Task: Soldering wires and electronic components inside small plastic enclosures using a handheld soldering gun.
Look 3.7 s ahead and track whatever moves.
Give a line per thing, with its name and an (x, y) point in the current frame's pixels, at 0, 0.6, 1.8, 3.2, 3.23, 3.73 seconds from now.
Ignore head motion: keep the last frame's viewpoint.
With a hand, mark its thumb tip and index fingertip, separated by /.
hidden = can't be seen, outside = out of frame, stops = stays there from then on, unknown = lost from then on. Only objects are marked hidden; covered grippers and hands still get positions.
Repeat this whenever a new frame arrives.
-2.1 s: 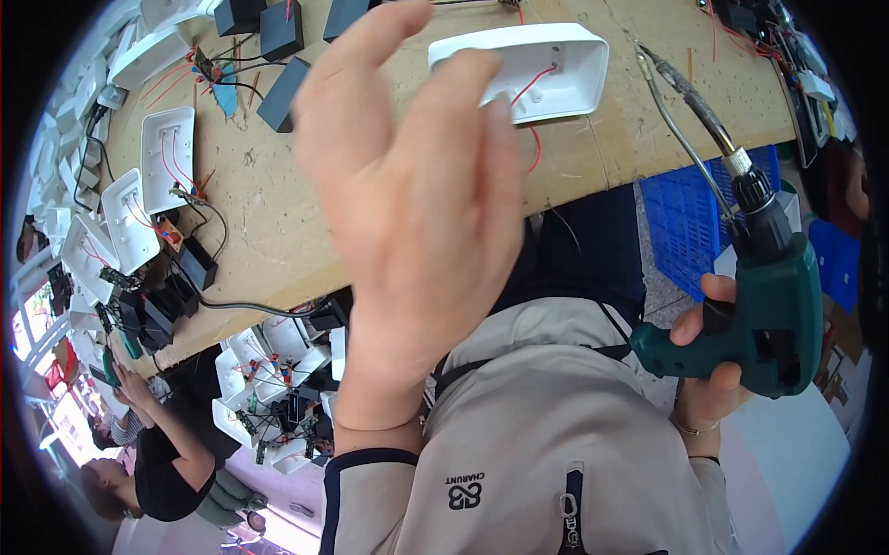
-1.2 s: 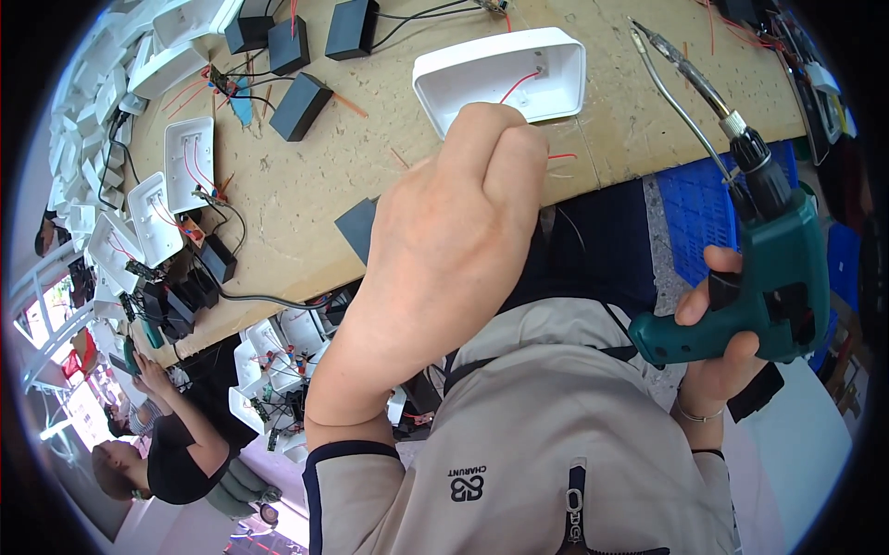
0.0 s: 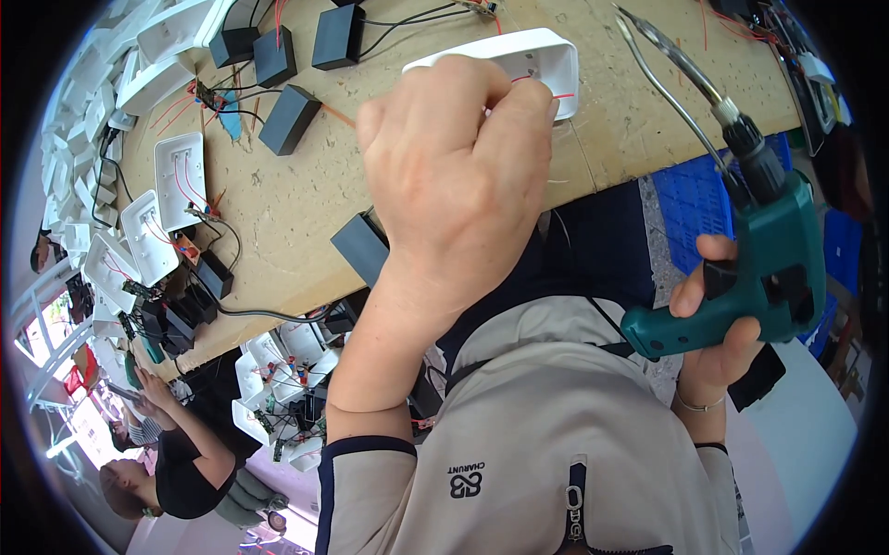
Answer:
green soldering gun: (771, 236) (802, 215) (806, 270) (716, 266) (716, 263) (713, 226)
white plastic enclosure: (500, 69) (500, 69) (509, 68) (513, 61) stops
black box with circuit board and red wires: (361, 247) (363, 250) (360, 239) (374, 234) stops
left hand: (527, 123)/(530, 112) (547, 143)/(553, 127) (516, 94)/(514, 84) (527, 78)/(523, 67) (528, 79)/(523, 67) (533, 82)/(529, 66)
right hand: (753, 333)/(740, 220) (707, 325)/(747, 212) (711, 325)/(749, 240) (651, 349)/(673, 271) (651, 349)/(673, 270) (658, 323)/(679, 246)

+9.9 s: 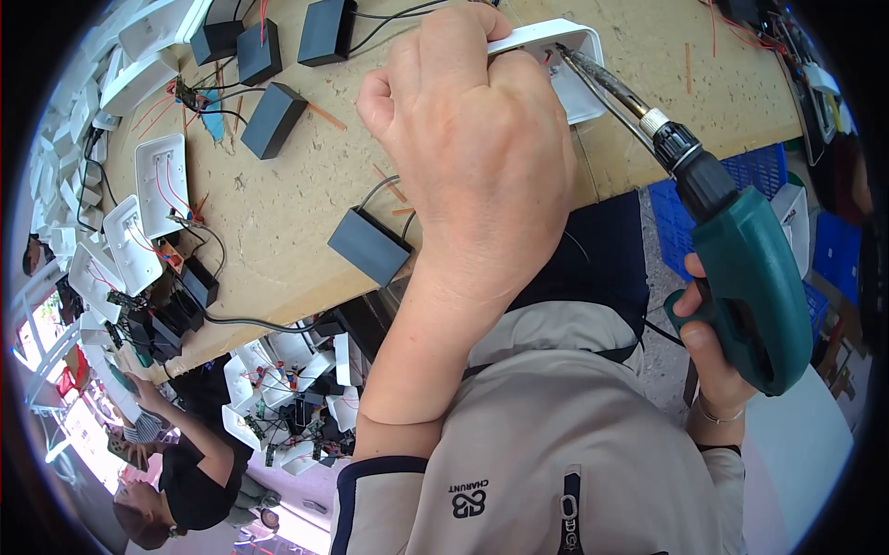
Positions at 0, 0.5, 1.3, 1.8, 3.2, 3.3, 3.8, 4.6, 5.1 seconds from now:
green soldering gun: (740, 239) (745, 243) (742, 230) (739, 229) (732, 246) (732, 246) (764, 279) (795, 260) (796, 233)
white plastic enclosure: hidden (542, 63) (542, 63) (540, 62) (540, 62) (537, 61) (535, 62) (454, 84) (46, 329)
black box with circuit board and red wires: hidden (369, 245) (371, 246) (373, 245) (377, 244) (376, 240) (373, 247) (342, 265) hidden
right hand: (685, 335)/(719, 254) (693, 325)/(715, 270) (696, 313)/(721, 258) (685, 317)/(730, 241) (676, 339)/(705, 251) (676, 339)/(704, 254) (696, 356)/(719, 268) (747, 316)/(772, 250) (747, 290)/(766, 226)

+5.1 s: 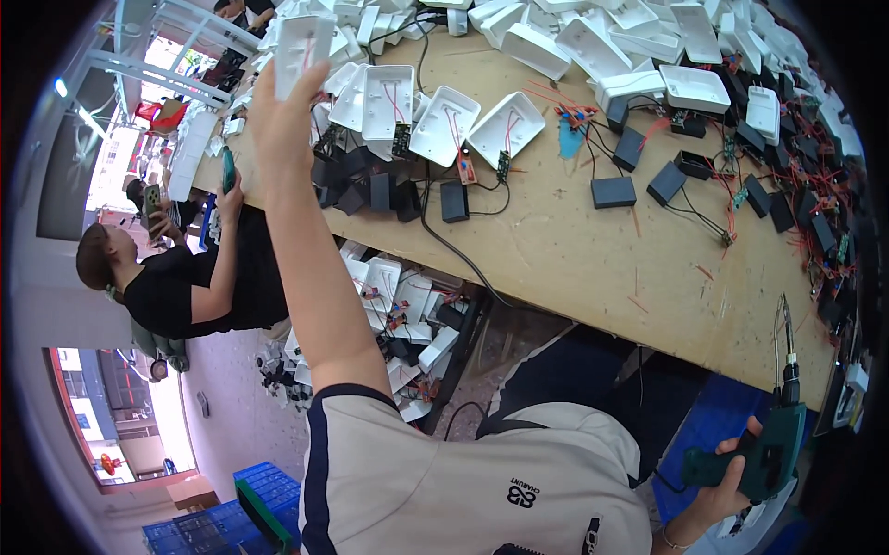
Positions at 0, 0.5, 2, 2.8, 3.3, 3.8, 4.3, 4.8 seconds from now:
green soldering gun: (781, 434) (779, 428) hidden (781, 430) (790, 414) (771, 334) (778, 319) (775, 315)
white plastic enclosure: hidden hidden (714, 312) (691, 285) stops
black box with circuit board and red wires: (613, 191) (613, 191) (613, 191) (597, 190) (584, 172) (583, 255) (584, 249) (575, 244)
left hand: (319, 63)/(306, 51) (424, 16)/outside (708, 302)/(735, 287) (594, 83)/(595, 84) (607, 150)/(618, 134) (683, 311)/(696, 303) (687, 330)/(695, 322) (655, 349)/(663, 343)

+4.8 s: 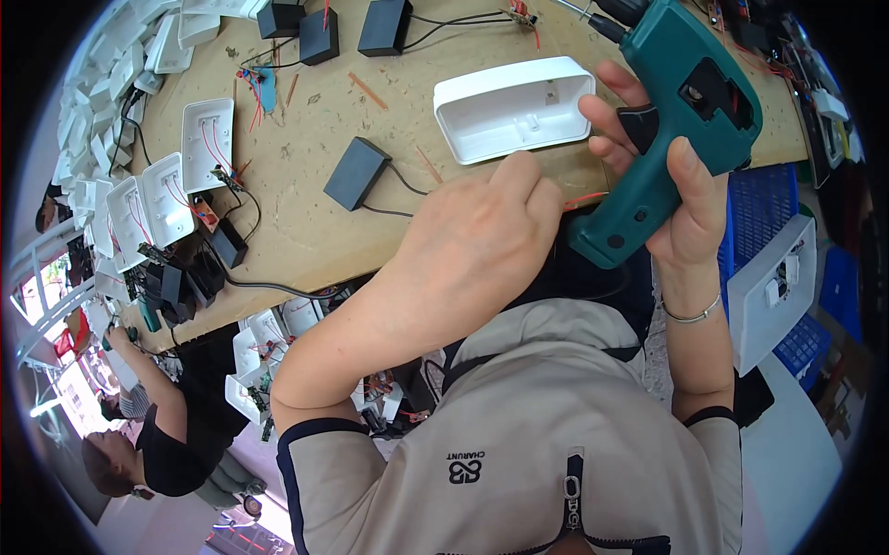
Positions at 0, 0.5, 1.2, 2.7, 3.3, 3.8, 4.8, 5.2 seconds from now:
green soldering gun: (681, 72) (676, 66) (768, 280) (734, 284) (729, 274) (725, 252) (722, 239) (726, 242)
white plastic enclosure: (514, 110) (514, 110) (529, 85) (536, 84) (543, 85) stops
left hand: (526, 224)/(530, 210) (558, 177)/(564, 154) (521, 109)/(511, 101) (540, 113)/(529, 102) (540, 113)/(529, 109) (543, 114)/(533, 103) (543, 111)/(534, 96) (545, 109)/(536, 93)
right hand: (687, 135)/(640, 59) (681, 133)/(635, 60) (719, 358)/(738, 258) (680, 363)/(696, 289) (675, 352)/(693, 280) (669, 335)/(691, 264) (660, 336)/(685, 281) (668, 337)/(708, 251)

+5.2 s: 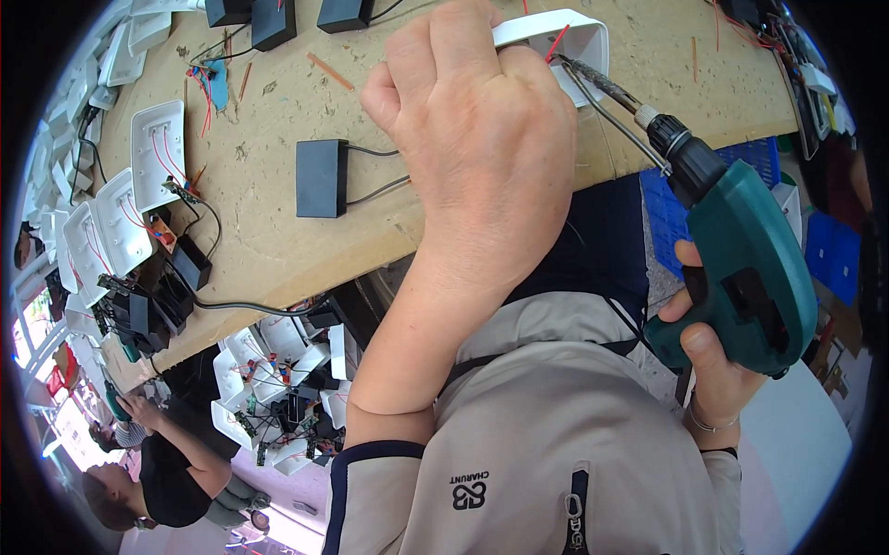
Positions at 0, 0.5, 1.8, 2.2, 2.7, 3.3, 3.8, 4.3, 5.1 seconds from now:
green soldering gun: (743, 222) (746, 224) (769, 274) (786, 282) (785, 263) (768, 268) (750, 240) (745, 216) (750, 204)
white plastic enclosure: (542, 50) (542, 50) (542, 52) (531, 53) (517, 64) (534, 58) (533, 53) (537, 52) (542, 51)
left hand: (541, 79)/(530, 62) (544, 82)/(533, 60) (549, 82)/(542, 54) (546, 93)/(539, 59) (554, 146)/(579, 118) (533, 85)/(533, 73) (518, 70)/(516, 58) unknown
right hand: (693, 328)/(720, 230) (693, 334)/(721, 231) (711, 366)/(731, 262) (731, 366)/(746, 271) (745, 343)/(762, 250) (723, 357)/(734, 261) (704, 333)/(716, 241) (700, 310)/(715, 226) (699, 302)/(720, 240)

